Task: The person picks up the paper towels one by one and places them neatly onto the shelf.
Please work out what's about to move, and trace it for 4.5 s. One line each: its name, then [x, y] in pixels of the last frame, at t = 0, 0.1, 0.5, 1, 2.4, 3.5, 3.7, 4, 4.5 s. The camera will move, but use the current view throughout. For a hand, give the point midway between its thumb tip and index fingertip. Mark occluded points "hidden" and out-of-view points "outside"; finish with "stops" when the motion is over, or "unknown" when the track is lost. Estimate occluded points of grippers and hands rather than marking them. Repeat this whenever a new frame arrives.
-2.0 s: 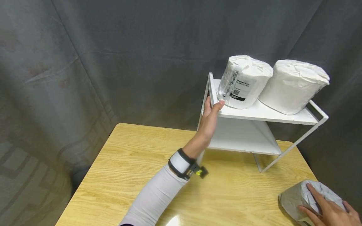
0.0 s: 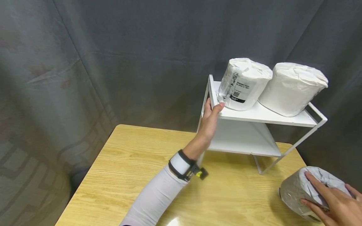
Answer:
white wrapped paper towel roll: [310, 193] [310, 193] [309, 191] [306, 189] [291, 170] [277, 152] [275, 150] [272, 148] [265, 144]
right hand: [306, 185] [305, 184] [305, 183] [302, 181] [292, 168] [277, 150] [275, 147] [271, 145] [262, 141]

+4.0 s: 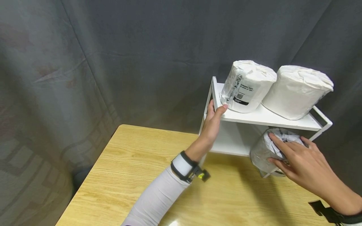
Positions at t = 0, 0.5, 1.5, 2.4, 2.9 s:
white wrapped paper towel roll: [275, 151] [268, 147] [255, 139] [251, 136] [250, 136]
right hand: [274, 148] [265, 144] [254, 135] [254, 132] [254, 131]

